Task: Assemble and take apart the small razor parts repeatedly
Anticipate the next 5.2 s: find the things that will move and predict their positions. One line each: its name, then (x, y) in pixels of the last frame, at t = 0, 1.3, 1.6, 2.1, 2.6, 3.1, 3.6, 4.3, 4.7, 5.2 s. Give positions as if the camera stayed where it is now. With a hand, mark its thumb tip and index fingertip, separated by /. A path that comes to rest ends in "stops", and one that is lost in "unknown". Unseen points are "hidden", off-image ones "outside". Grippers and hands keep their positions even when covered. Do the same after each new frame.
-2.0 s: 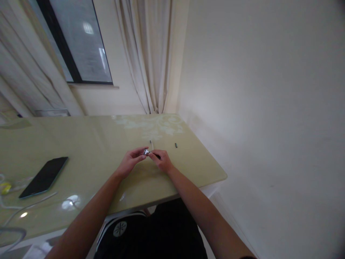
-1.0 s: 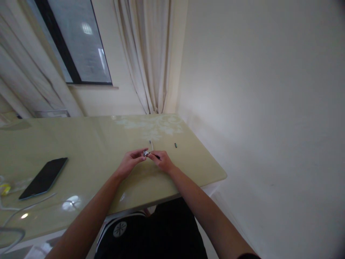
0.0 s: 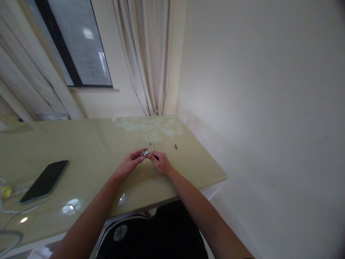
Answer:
black and silver razor handle: (154, 156) (187, 144) stops
razor blade cartridge: (144, 153) (182, 140) stops
razor blade cartridge: (176, 147) (176, 147) (176, 147) (175, 146) (174, 146) (146, 153) (151, 151) stops
white toothbrush: (153, 148) (152, 150) (152, 149) (183, 140) (188, 139) (175, 141) (158, 143) stops
left hand: (145, 158)/(147, 149) (156, 155)/(150, 160) (153, 154)/(151, 159) (178, 146)/(178, 149) (175, 150)/(175, 147) (149, 152)/(147, 148) (151, 153)/(151, 147) (152, 154)/(150, 145) (152, 153)/(151, 147) (152, 153)/(149, 148)
right hand: (147, 156)/(145, 158) (184, 144)/(183, 145) (183, 144)/(183, 145) (182, 139)/(177, 146) (188, 137)/(183, 146) (175, 144)/(172, 148) (150, 144)/(151, 149) (151, 148)/(149, 152) stops

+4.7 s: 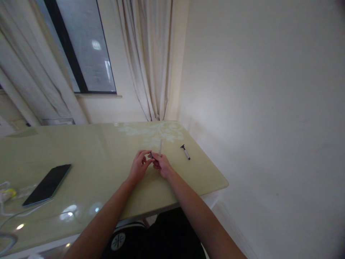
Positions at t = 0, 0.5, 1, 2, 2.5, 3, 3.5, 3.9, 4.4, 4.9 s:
razor blade cartridge: (151, 155) (150, 157) (153, 159) (146, 153) (142, 151) stops
white toothbrush: (160, 149) (160, 149) (162, 149) (156, 149) (152, 160) (150, 159) (150, 157) (152, 157) (151, 157) (149, 159)
left hand: (152, 158)/(151, 152) (153, 158)/(150, 153) (154, 160)/(152, 158) (148, 156)/(146, 150) (145, 154)/(142, 149) stops

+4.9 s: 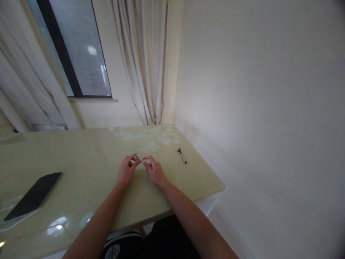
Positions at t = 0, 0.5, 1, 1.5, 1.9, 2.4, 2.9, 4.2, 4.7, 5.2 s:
right hand: (145, 162)/(143, 159) (145, 162)/(143, 159) (144, 163)/(142, 160) (145, 162)/(142, 159) (145, 162)/(143, 159) (144, 162)/(142, 160) (145, 162)/(144, 164) (145, 161)/(143, 166) (146, 161)/(144, 167) (149, 161)/(148, 166)

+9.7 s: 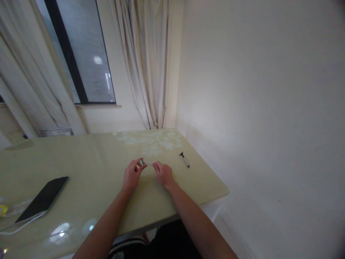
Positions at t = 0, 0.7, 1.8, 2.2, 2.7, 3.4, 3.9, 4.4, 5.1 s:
razor blade cartridge: (142, 162) (144, 162) (145, 163) (145, 162) (145, 162) (144, 163) (144, 162) (143, 161) (149, 165)
white toothbrush: (151, 165) (152, 163) (151, 164) (154, 161) (153, 162) (153, 163) (153, 163) (153, 162) (187, 145)
left hand: (145, 163)/(143, 158) (147, 164)/(145, 159) (147, 164)/(146, 160) (147, 164)/(145, 159) (147, 164)/(145, 159) (147, 164)/(145, 159) (146, 164)/(144, 159) (146, 164)/(144, 159) (151, 168)/(150, 162)
right hand: (154, 163)/(155, 168) (155, 163)/(155, 168) (154, 162)/(156, 168) (156, 161)/(156, 167) (156, 162)/(156, 168) (155, 162)/(155, 169) (154, 162)/(155, 170) (155, 162)/(155, 169) (187, 150)/(185, 146)

